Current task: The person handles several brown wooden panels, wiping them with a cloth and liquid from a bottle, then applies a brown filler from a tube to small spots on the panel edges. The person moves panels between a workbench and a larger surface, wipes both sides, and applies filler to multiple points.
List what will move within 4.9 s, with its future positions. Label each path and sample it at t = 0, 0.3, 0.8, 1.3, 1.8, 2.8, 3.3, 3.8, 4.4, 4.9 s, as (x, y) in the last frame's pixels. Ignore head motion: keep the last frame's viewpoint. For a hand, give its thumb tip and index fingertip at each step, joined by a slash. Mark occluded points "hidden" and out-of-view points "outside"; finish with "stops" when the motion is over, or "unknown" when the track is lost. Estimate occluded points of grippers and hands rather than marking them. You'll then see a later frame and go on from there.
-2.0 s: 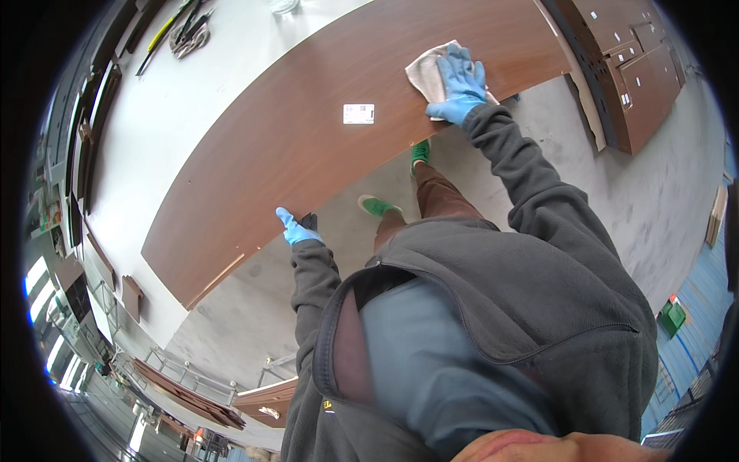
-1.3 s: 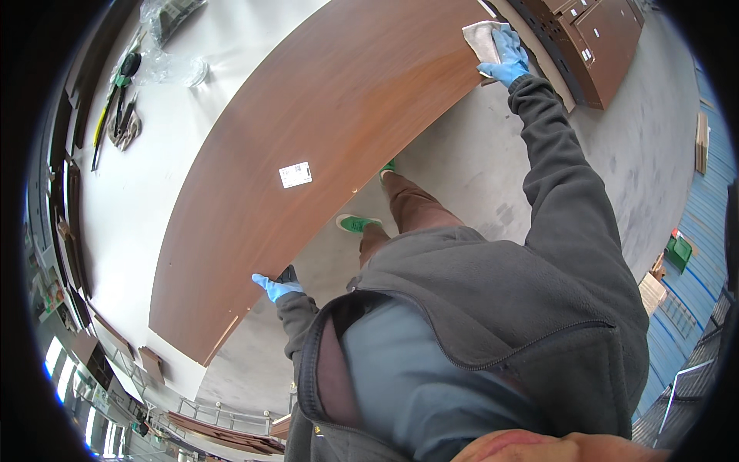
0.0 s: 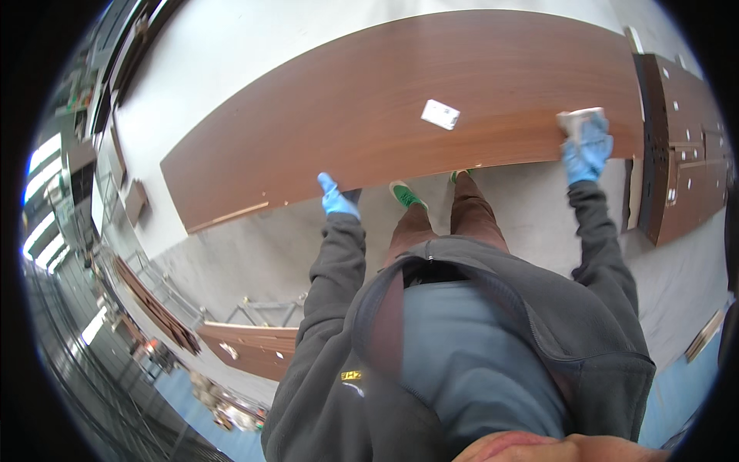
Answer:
long brown wooden panel: (398, 98) (364, 97) stops
beige wiping cloth: (581, 125) (374, 164) (364, 165) (230, 209) (209, 216) (285, 168) (206, 178) (187, 162) (212, 223) (188, 169)
left hand: (320, 174)/(334, 167) (310, 192)/(337, 176) (282, 248)/(308, 240) (261, 250)/(285, 241) (270, 248)/(285, 247) (250, 244)/(262, 245) (241, 241)/(258, 242) (241, 246)/(257, 244) (247, 247)/(259, 246) (257, 255)/(270, 254)
right hand: (563, 136)/(580, 114) (363, 205)/(346, 174) (352, 212)/(337, 181) (237, 232)/(213, 229) (212, 239)/(195, 233) (267, 190)/(254, 169) (195, 201)/(186, 180) (178, 196)/(168, 182) (202, 236)/(191, 233) (175, 195)/(172, 188)

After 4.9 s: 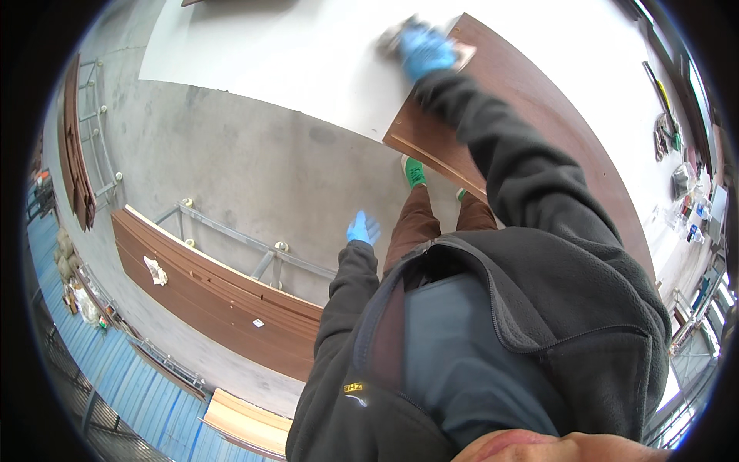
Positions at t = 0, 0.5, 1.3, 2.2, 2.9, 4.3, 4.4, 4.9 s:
long brown wooden panel: (566, 150) (566, 150) (566, 150) (595, 223) (587, 223) (653, 239) (653, 234) (656, 220)
beige wiping cloth: (421, 46) (318, 184) (582, 53) (586, 69) stops
left hand: (358, 210)/(366, 215) (309, 217)/(296, 213) (451, 191)/(456, 196) (525, 224)/(535, 230) (536, 262)/(528, 246) (610, 218)/(618, 207) (612, 208)/(619, 200) (623, 208)/(623, 207)
right hand: (395, 53)/(399, 41) (332, 195)/(329, 190) (582, 93)/(602, 74) (622, 218)/(634, 211) (622, 213)/(624, 218) (687, 274)/(689, 272) (686, 271)/(688, 271) (683, 264)/(686, 267)

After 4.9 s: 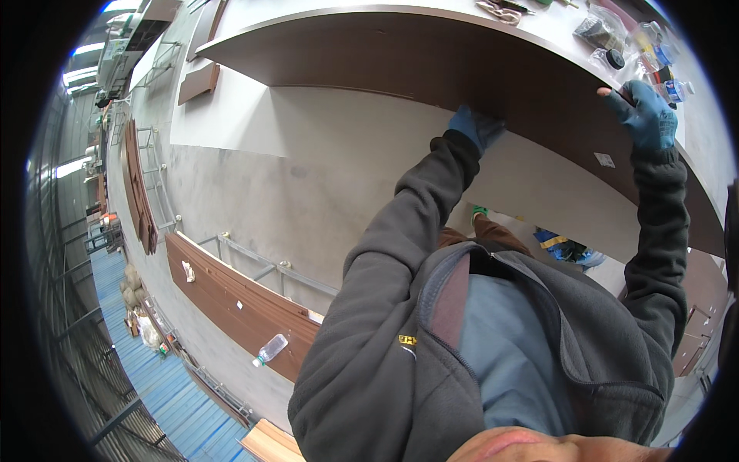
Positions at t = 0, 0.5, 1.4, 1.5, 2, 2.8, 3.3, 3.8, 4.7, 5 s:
long brown wooden panel: (502, 75) (510, 150) (503, 192) (503, 189) (491, 173) (507, 195) (551, 182) stops
brown filler tube: (509, 3) (509, 3) (509, 3) (509, 3) (509, 3) outside outside outside (622, 223) (616, 219)
left hand: (464, 102)/(487, 107) (311, 141)/(395, 120) (385, 185)/(401, 189) (385, 185)/(401, 190) (387, 184)/(404, 194) (523, 14)/(526, 8) outside outside (625, 228)/(627, 221) (624, 223)/(624, 215)
right hand: (601, 89)/(631, 101) (576, 214)/(595, 198) (557, 261)/(552, 265) (557, 256)/(553, 259) (564, 252)/(558, 253) (562, 264)/(553, 265) (556, 252)/(546, 258) (553, 250)/(543, 258) (638, 287)/(634, 290) (637, 283)/(636, 282)

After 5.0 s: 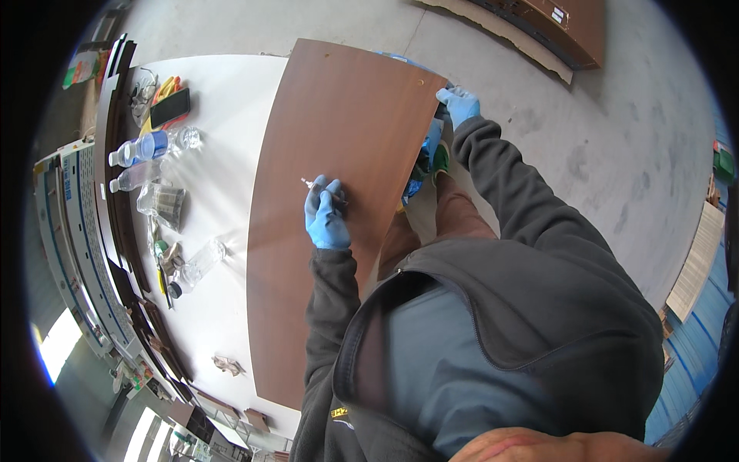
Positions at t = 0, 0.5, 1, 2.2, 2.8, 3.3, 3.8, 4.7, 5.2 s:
brown filler tube: (326, 194) (325, 193) (325, 193) (324, 192) (324, 193) (324, 192) (332, 131) (222, 188) (217, 179)
left hand: (324, 193)/(321, 179) (323, 194)/(320, 182) (324, 196)/(324, 183) (324, 197)/(323, 184) (322, 197)/(322, 184) (323, 196)/(323, 183) (326, 139)/(337, 111) (234, 179)/(229, 181) (287, 309)/(274, 314)
right hand: (437, 91)/(436, 91) (433, 97)/(438, 101) (442, 87)/(443, 88) (440, 86)/(443, 90) (427, 149)/(411, 131) (436, 95)/(442, 74) (371, 168)/(344, 115) (325, 197)/(304, 186) (334, 209)/(319, 203)

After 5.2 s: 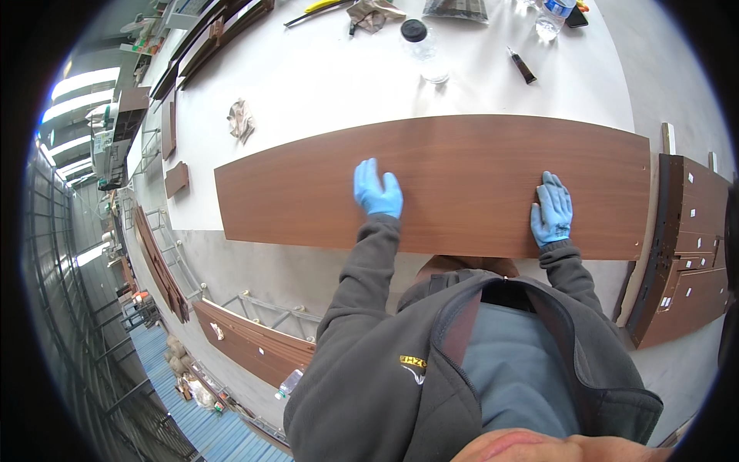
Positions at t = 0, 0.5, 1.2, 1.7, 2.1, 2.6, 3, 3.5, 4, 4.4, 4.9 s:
beige wiping cloth: (240, 120) (240, 120) (280, 104) (451, 177) (587, 245) (631, 253) (636, 245) (632, 244) (616, 242) (632, 247) (629, 249)
left hand: (388, 173)/(373, 160) (268, 125)/(250, 123) (254, 116)/(261, 107) (411, 183)/(431, 170) (548, 254)/(558, 241) (566, 156)/(567, 123) stops
right hand: (539, 203)/(542, 188) (553, 203)/(552, 183) (430, 166)/(440, 141) (523, 198)/(448, 162) (603, 255)/(592, 231) (625, 256)/(636, 254) (628, 255)/(634, 248) (627, 251)/(633, 247) (607, 243)/(615, 246) (623, 248)/(632, 244) (624, 250)/(627, 249)

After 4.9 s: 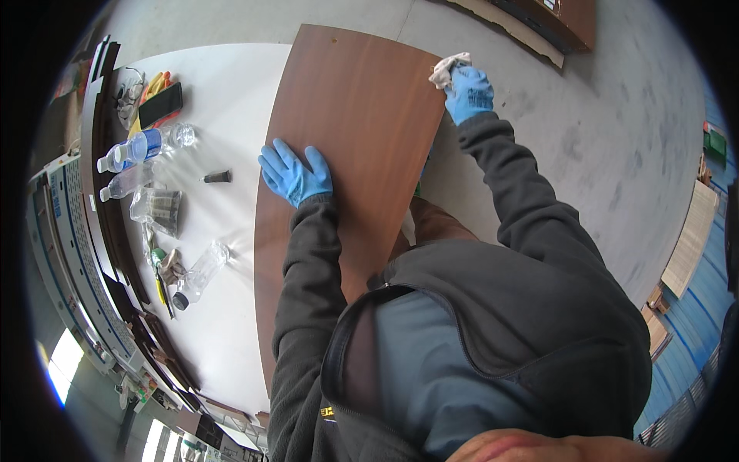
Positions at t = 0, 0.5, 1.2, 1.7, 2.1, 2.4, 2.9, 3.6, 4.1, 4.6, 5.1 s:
beige wiping cloth: (448, 69) (447, 72) (447, 62) (445, 86) (463, 54) (358, 78) (284, 54) (205, 115) stops
brown filler tube: (217, 178) (217, 178) (217, 178) (217, 178) (217, 178) (217, 178) (217, 178) (217, 178) (220, 179) (301, 153) (300, 89)
right hand: (446, 77)/(447, 71) (448, 79)/(449, 73) (446, 73)/(448, 69) (445, 98)/(445, 87) (463, 37)/(467, 40) (396, 91)/(381, 82) (282, 60)/(287, 53) (228, 54)/(223, 44) (225, 176)/(226, 163) (317, 150)/(313, 138) (307, 90)/(306, 94)

